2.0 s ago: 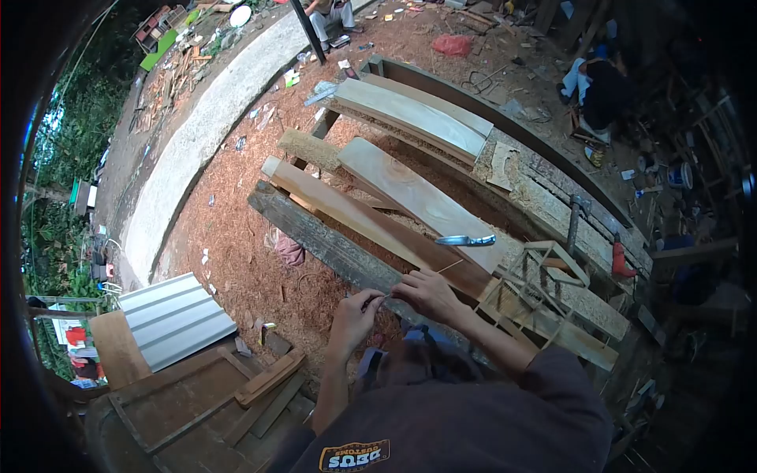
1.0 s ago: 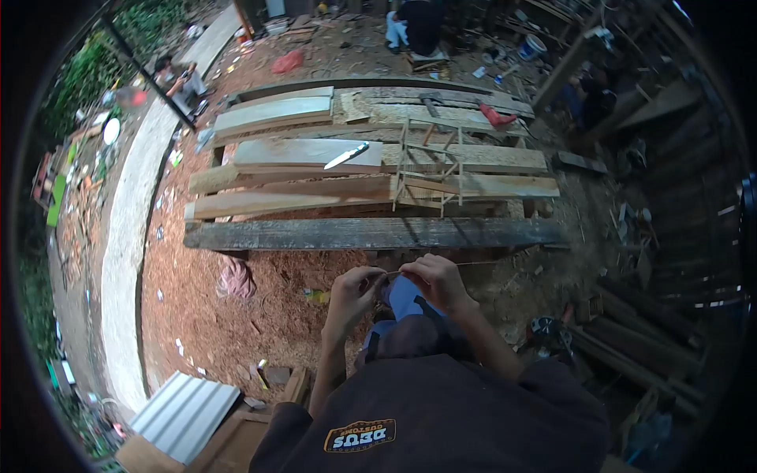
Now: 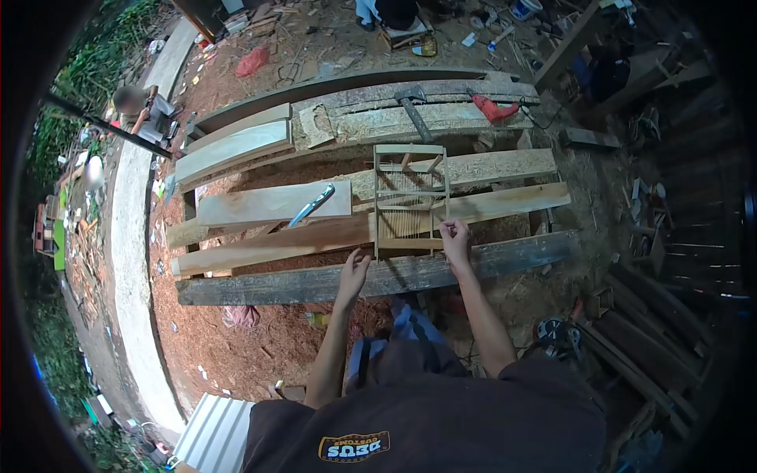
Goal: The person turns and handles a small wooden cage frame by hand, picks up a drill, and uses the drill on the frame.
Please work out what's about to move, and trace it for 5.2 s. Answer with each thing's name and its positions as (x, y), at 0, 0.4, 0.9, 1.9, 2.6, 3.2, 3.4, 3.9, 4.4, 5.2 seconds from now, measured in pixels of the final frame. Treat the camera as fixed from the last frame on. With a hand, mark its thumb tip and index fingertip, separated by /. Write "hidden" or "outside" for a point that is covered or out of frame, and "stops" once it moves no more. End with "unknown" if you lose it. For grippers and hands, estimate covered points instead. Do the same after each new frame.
small wooden cage frame: (410, 201) (408, 211) (364, 209) (420, 212) (442, 205) (424, 179) (420, 179) (425, 186) (424, 190) (425, 235)
left hand: (368, 256)/(361, 248) (373, 215)/(376, 213) (352, 290)/(356, 270) (365, 192)/(367, 186) (398, 190)/(402, 188) (388, 192)/(360, 158) (377, 172)/(356, 142) (388, 170)/(365, 151) (377, 170)/(365, 155) (351, 199)/(362, 202)
right hand: (440, 225)/(441, 225) (434, 219)/(436, 222) (362, 241)/(364, 235) (474, 209)/(471, 205) (504, 200)/(501, 196) (498, 145)/(495, 148) (482, 155)/(482, 155) (477, 159)/(477, 159) (482, 166)/(485, 165) (466, 167)/(464, 172)

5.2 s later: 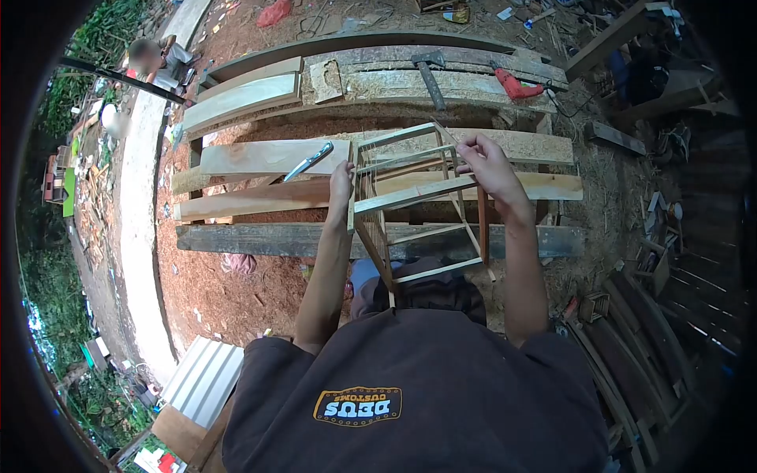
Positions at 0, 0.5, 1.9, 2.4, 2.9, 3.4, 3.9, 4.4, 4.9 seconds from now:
small wooden cage frame: (416, 207) (423, 218) (538, 350) (632, 276) (641, 253) (654, 232) (636, 182) (608, 166) (607, 171)
left hand: (341, 161)/(354, 165) (365, 172)/(375, 173) (491, 349)/(505, 312) (621, 283)/(618, 269) (628, 248)/(604, 242) (652, 225)/(623, 220) (641, 177)/(628, 168) (612, 148)/(598, 146) (608, 153)/(605, 151)
right hand: (458, 145)/(457, 149) (468, 157)/(466, 161) (569, 380)/(565, 373) (639, 296)/(635, 293) (661, 256)/(657, 258) (670, 221)/(666, 220) (653, 161)/(649, 159) (641, 136)/(638, 135) (635, 128)/(630, 126)

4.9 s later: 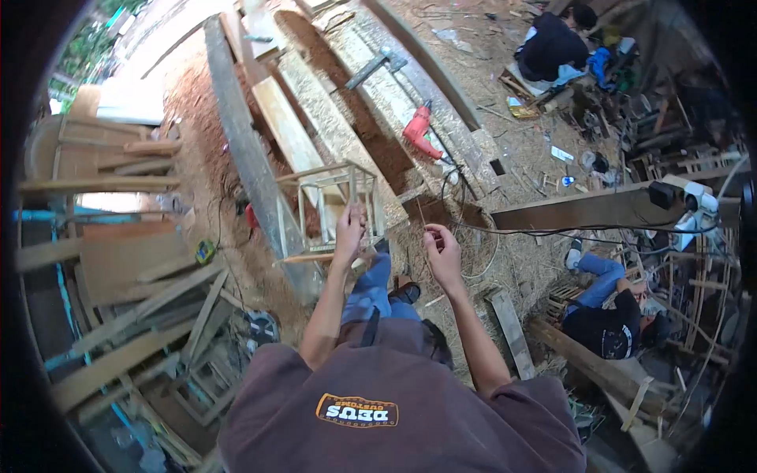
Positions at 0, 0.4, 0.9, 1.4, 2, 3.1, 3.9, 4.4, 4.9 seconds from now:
small wooden cage frame: (329, 213) (310, 162) (323, 152) (350, 117) (348, 118) (331, 133) (319, 153) (312, 159) (320, 165)
red electric drill: (419, 130) (419, 130) (419, 130) (419, 130) (418, 127) (408, 107) (405, 128) (392, 131) (391, 134)
thin wooden stick: (422, 219) (412, 178) (426, 129) (440, 112) hidden hidden hidden hidden hidden
left hand: (355, 206)/(363, 209) (345, 150)/(352, 154) (355, 139)/(349, 133) (366, 112)/(351, 105) (371, 111)/(354, 105) (366, 113)/(353, 106) (356, 134)/(359, 140) (345, 141)/(353, 151) (357, 150)/(361, 153)
right hand: (427, 234)/(427, 229) (414, 193)/(414, 187) (429, 132)/(430, 131) (443, 115)/(444, 113) (418, 148)/(430, 121) (421, 125)/(422, 101) (412, 148)/(415, 123) (394, 147)/(400, 135) (397, 146)/(400, 147)

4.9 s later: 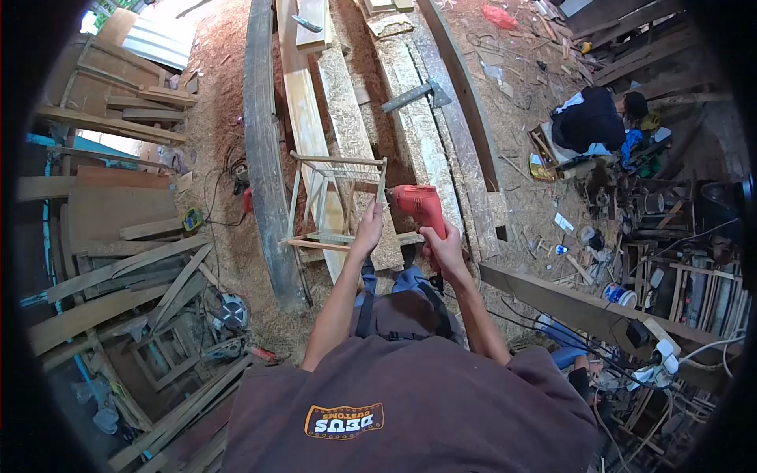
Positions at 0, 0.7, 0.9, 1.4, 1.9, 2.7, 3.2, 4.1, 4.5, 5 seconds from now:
red electric drill: (419, 205) (425, 199) (424, 198) (425, 195) (423, 193) (421, 193) (417, 194) (416, 189) stops
right hand: (422, 226)/(425, 224) (430, 220)/(432, 217) (430, 219)/(432, 215) (434, 217)/(434, 212) (431, 215)/(431, 211) (430, 216)/(431, 211) (430, 218)/(430, 198) (429, 213)/(424, 175) (435, 210)/(431, 177) (434, 208)/(431, 178)

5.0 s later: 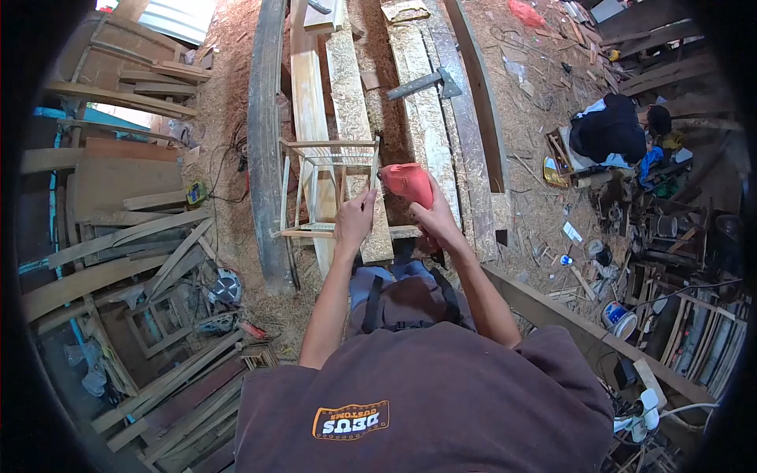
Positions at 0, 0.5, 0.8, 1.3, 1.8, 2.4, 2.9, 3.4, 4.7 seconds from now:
right hand: (416, 207)/(418, 174) (416, 205)/(418, 173) (414, 204)/(417, 172) (414, 204)/(416, 172) (413, 202)/(413, 170) (411, 200)/(413, 164) (409, 197)/(412, 162) stops

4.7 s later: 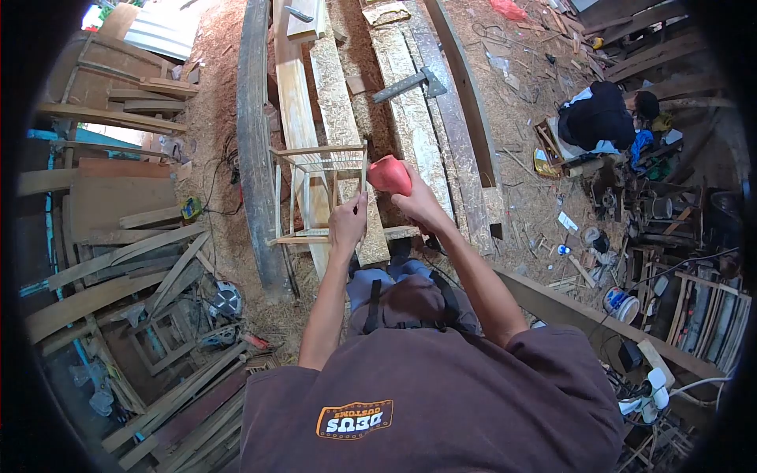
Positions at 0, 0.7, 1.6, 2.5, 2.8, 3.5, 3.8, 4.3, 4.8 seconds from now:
red electric drill: (390, 176) (388, 177) (415, 183) (397, 182) (393, 180) (390, 178) (389, 177) (398, 178) (409, 186)
right hand: (395, 195)/(398, 165) (392, 197)/(395, 168) (421, 205)/(423, 169) (402, 207)/(405, 172) (400, 202)/(400, 169) (393, 198)/(395, 167) (393, 199)/(395, 165) (405, 203)/(405, 169) (416, 211)/(422, 174)

